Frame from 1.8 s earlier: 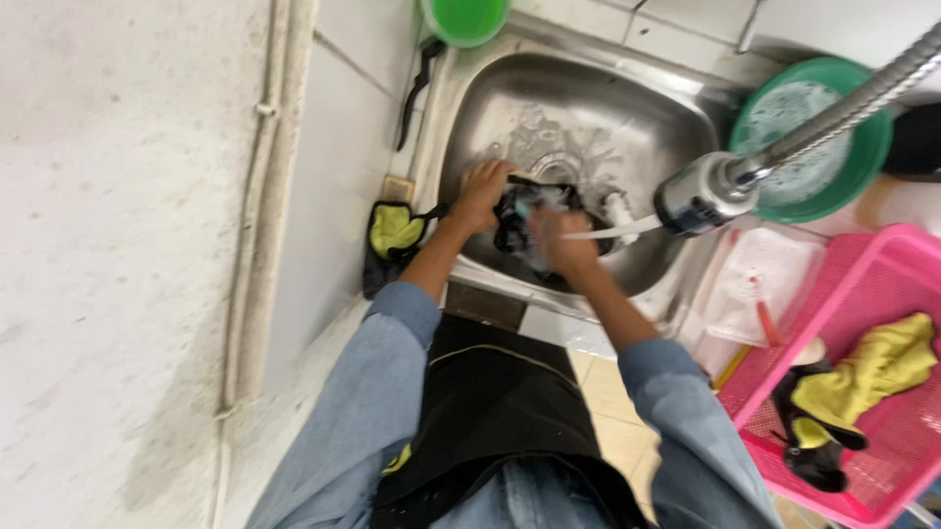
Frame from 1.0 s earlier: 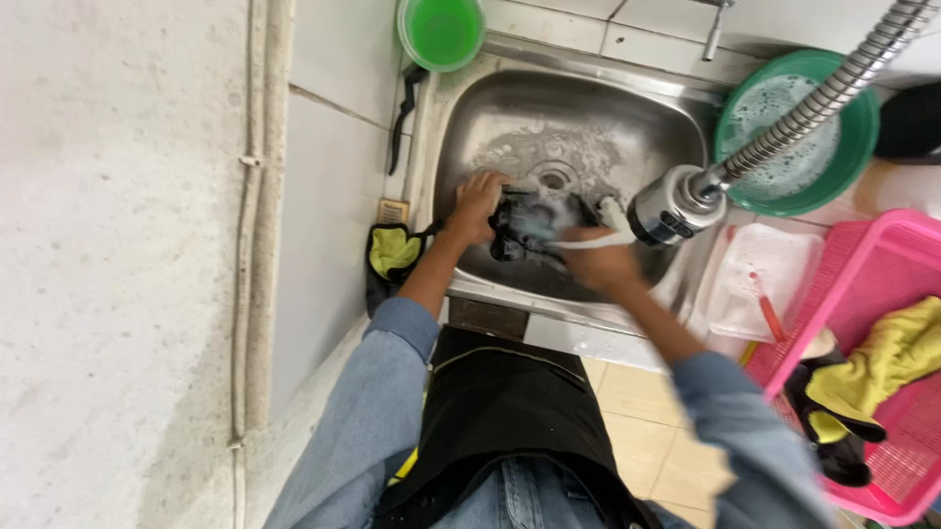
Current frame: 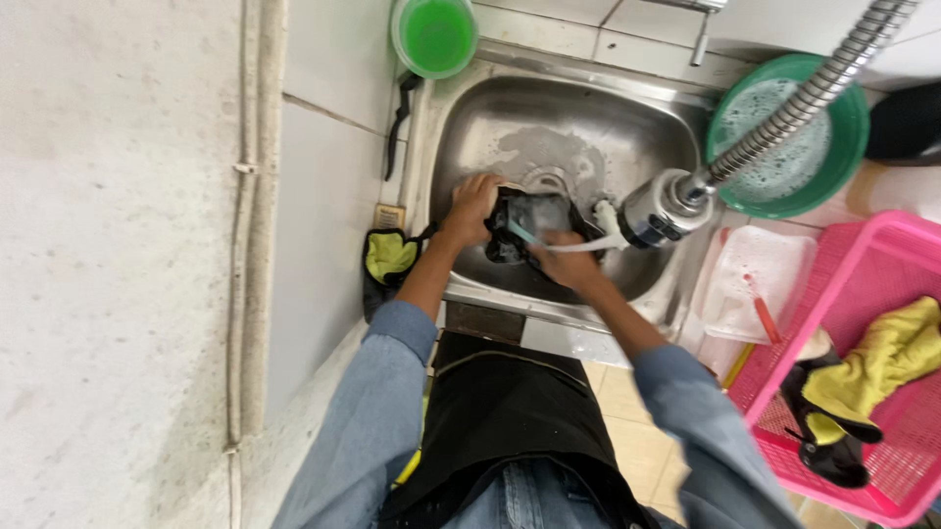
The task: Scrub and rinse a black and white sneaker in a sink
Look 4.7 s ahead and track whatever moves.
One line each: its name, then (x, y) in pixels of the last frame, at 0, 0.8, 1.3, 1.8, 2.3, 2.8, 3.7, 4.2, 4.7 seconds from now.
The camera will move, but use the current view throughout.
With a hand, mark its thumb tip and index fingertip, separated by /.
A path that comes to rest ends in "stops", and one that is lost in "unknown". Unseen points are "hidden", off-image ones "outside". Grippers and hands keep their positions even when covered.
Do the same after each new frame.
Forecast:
light blue long-handled brush: (525, 235) (531, 219) (588, 244) (534, 219) (493, 182) (480, 185) (453, 247) (439, 203) (487, 254)
left hand: (488, 240)/(504, 181) (488, 236)/(506, 181) (515, 242)/(482, 225) (478, 239)/(484, 252) (507, 240)/(499, 211) (473, 226)/(496, 210) (425, 204)/(435, 198) (418, 203)/(420, 175) (406, 189)/(426, 214)
right hand: (530, 242)/(537, 243) (524, 222)/(532, 221) (590, 260)/(598, 268) (496, 272)/(520, 253) (499, 228)/(508, 214) (497, 218)/(506, 202) (466, 269)/(465, 268) (460, 243)/(449, 218) (504, 267)/(494, 254)

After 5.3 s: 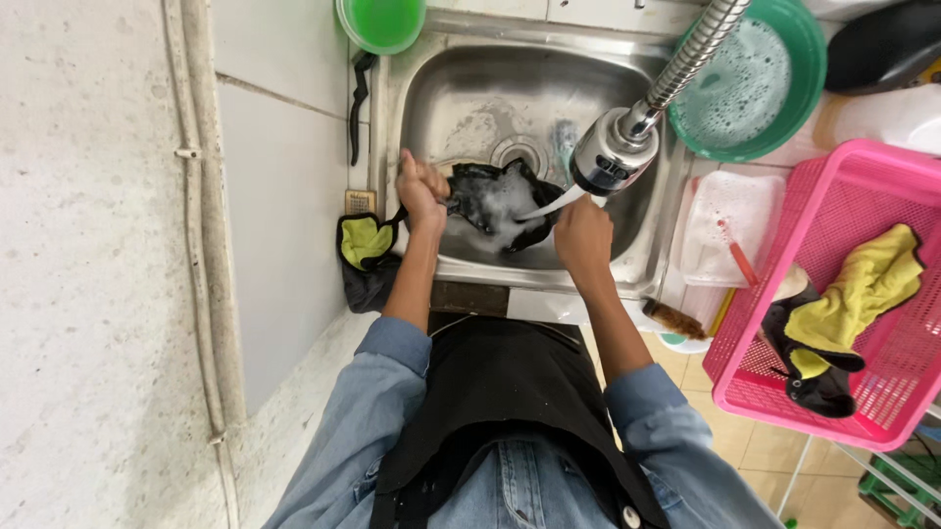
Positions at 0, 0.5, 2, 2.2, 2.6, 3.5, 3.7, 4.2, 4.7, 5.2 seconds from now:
black and white sneaker: (497, 201) (491, 209) (491, 210) (492, 206) (497, 214) (483, 211) (491, 224) (521, 209) (518, 200) (514, 195)
light blue long-handled brush: (566, 159) (591, 225) stops
left hand: (401, 147)/(421, 182) (473, 188)/(453, 168) (479, 203)/(486, 164) (494, 172)/(488, 164) (490, 149)/(498, 185) (454, 195)/(440, 176) (459, 196)/(449, 185) (495, 164)/(483, 176) (512, 224)/(488, 150) (488, 221)/(492, 178)
right hand: (568, 207)/(572, 192) (513, 175)/(492, 171) (526, 175)/(501, 181) (524, 169)/(500, 172) (532, 168)/(497, 174) (539, 168)/(500, 187) (539, 172)/(502, 189) (552, 178)/(517, 192) (521, 193)/(544, 169) (577, 203)/(613, 176)

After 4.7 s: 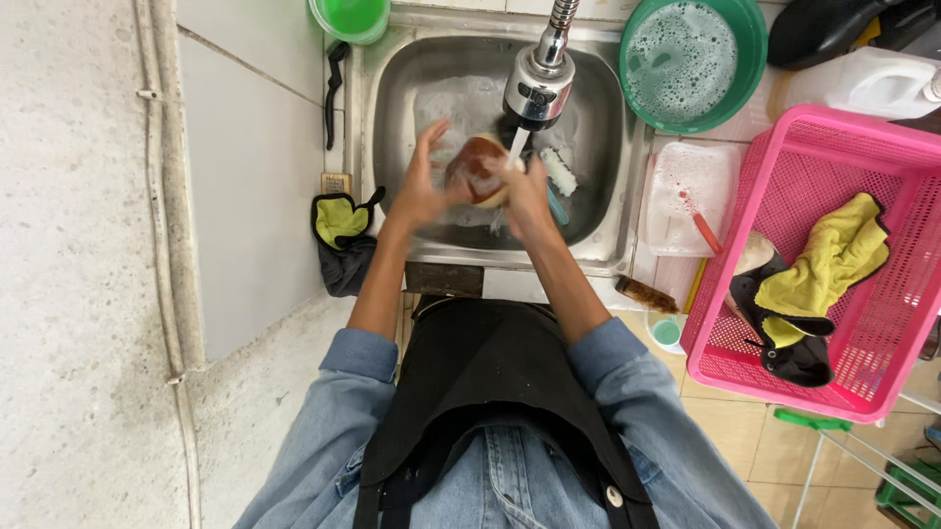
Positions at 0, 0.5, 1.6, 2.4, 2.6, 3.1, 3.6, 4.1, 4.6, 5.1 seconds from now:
black and white sneaker: (481, 169) (484, 176) (454, 170) (460, 201) (451, 204) (444, 187) (461, 190) (459, 171) (444, 155) (458, 157)
left hand: (473, 187)/(450, 122) (462, 203)/(462, 158) (480, 227)/(457, 162) (466, 194)/(437, 154) (461, 196)/(429, 156) (442, 185)/(412, 152) (447, 194)/(418, 161) (461, 196)/(439, 177) (422, 128)/(382, 121) (462, 190)/(431, 156)
right hand: (482, 161)/(507, 143) (540, 175)/(573, 149) (494, 147)/(481, 154) (458, 173)/(460, 175) (473, 187)/(469, 188) (500, 162)/(498, 152) (495, 128)/(495, 144) (431, 163)/(418, 161) (469, 147)/(458, 161) (492, 228)/(490, 229)

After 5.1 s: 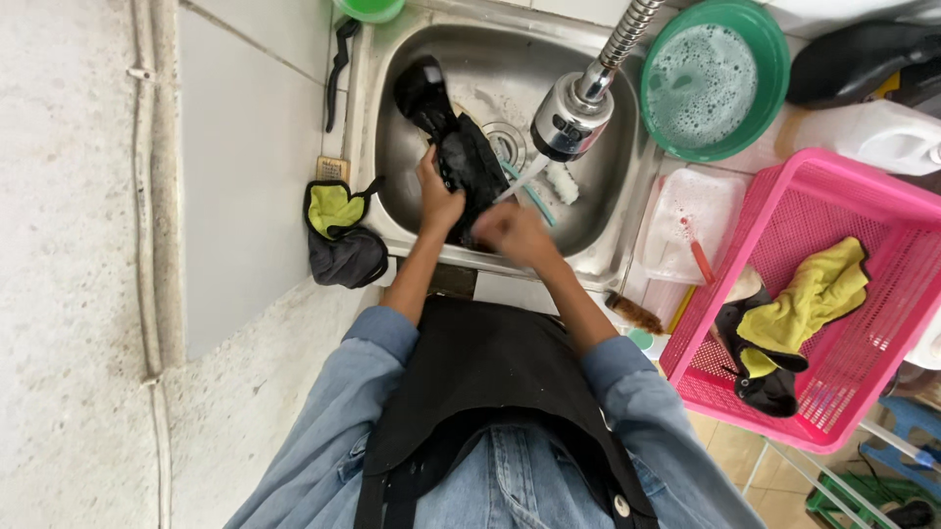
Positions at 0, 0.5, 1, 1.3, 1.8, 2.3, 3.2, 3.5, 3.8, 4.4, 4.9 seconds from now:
black and white sneaker: (462, 154) (462, 152) (460, 145) (460, 145) (460, 145) (464, 139) (462, 134) (474, 130) (477, 136) (457, 123) (457, 123)
light blue long-handled brush: (529, 194) (525, 185) (550, 237) (559, 235) (524, 228) (469, 156) (447, 82) (480, 120) (485, 142) (428, 125) (420, 120)
left hand: (460, 187)/(431, 147) (463, 208)/(448, 162) (518, 170)/(491, 152) (483, 149)/(515, 154) (499, 154)/(505, 174) (457, 161)/(441, 143) (456, 179)/(438, 131) (457, 161)/(449, 140) (464, 152)/(449, 137) (425, 140)/(438, 141) (442, 155)/(456, 158)
right hand: (489, 232)/(487, 232) (547, 222)/(549, 201) (572, 262)/(556, 250) (558, 245)/(550, 230) (535, 249)/(525, 220) (493, 205)/(481, 188) (474, 169)/(469, 153) (505, 197)/(501, 202) (505, 209)/(499, 208) (468, 193)/(455, 175) (473, 177)/(456, 159)

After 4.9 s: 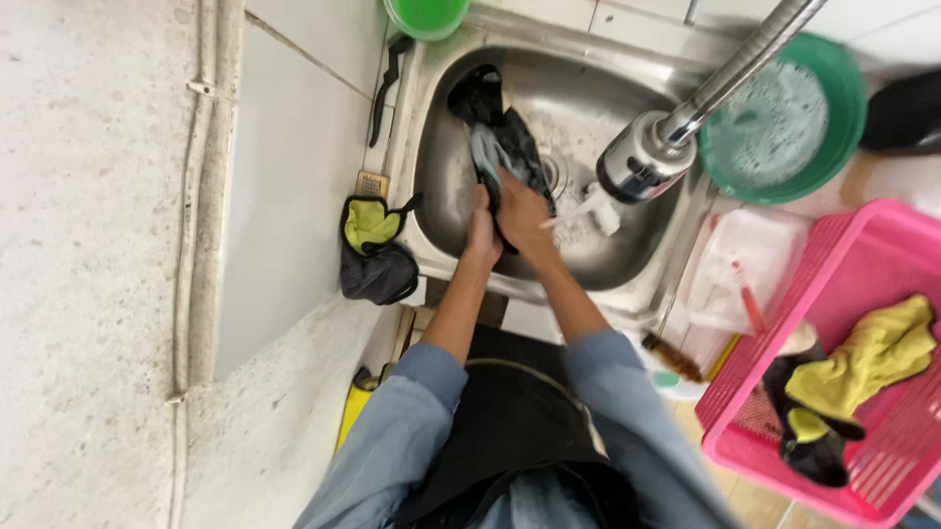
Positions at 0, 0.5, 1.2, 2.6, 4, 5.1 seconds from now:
black and white sneaker: (503, 151) (506, 160) (511, 163) (520, 169) (520, 174) (560, 189)
light blue long-handled brush: (491, 166) (522, 204) (510, 234) (521, 214) (580, 220) (529, 238)
left hand: (484, 182)/(497, 185) (511, 184)/(481, 176) (487, 191)/(502, 190) (502, 193)/(496, 191) (513, 214)/(505, 178) (521, 172)/(525, 171)
right hand: (516, 208)/(499, 188) (539, 254)/(525, 236) (521, 256)/(513, 260) (528, 243)/(517, 226) (566, 243)/(583, 233) (523, 246)/(529, 255)

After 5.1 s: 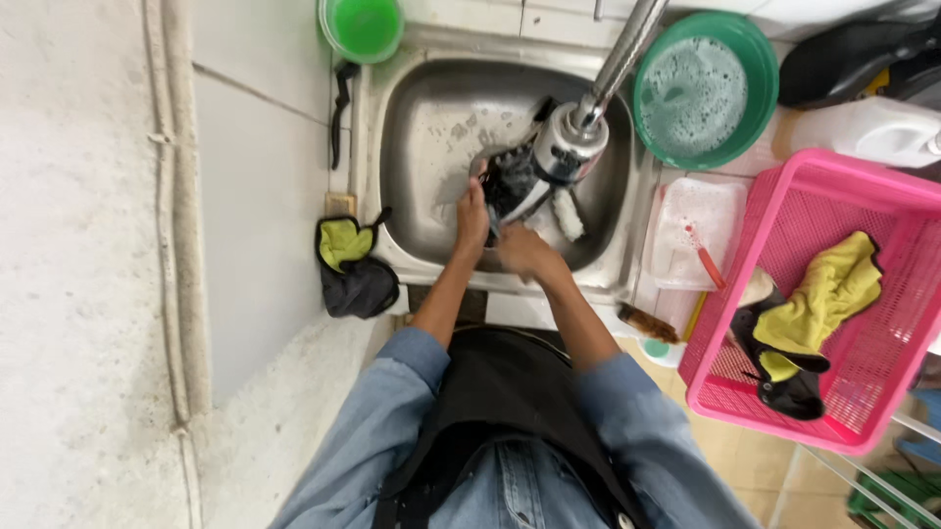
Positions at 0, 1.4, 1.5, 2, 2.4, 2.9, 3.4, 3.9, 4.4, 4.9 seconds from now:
light blue long-handled brush: (496, 228) (499, 202) (501, 207) (493, 203) (491, 193) (481, 203) (483, 199) (486, 195) stops
left hand: (474, 166)/(481, 165) (483, 172)/(492, 168) (487, 169)/(493, 164) (479, 163)/(499, 153) (462, 154)/(442, 152) (466, 158)/(458, 182) (482, 199)/(472, 209) (508, 187)/(482, 151) (486, 161)/(480, 151) (478, 137)/(472, 140)
right hand: (490, 236)/(499, 244) (509, 227)/(517, 229) (509, 220)/(515, 226) (510, 219)/(515, 232) (511, 210)/(516, 227) (498, 213)/(505, 229) (492, 212)/(497, 227) (500, 218)/(506, 228) (497, 223)/(498, 234) (500, 235)/(499, 236)

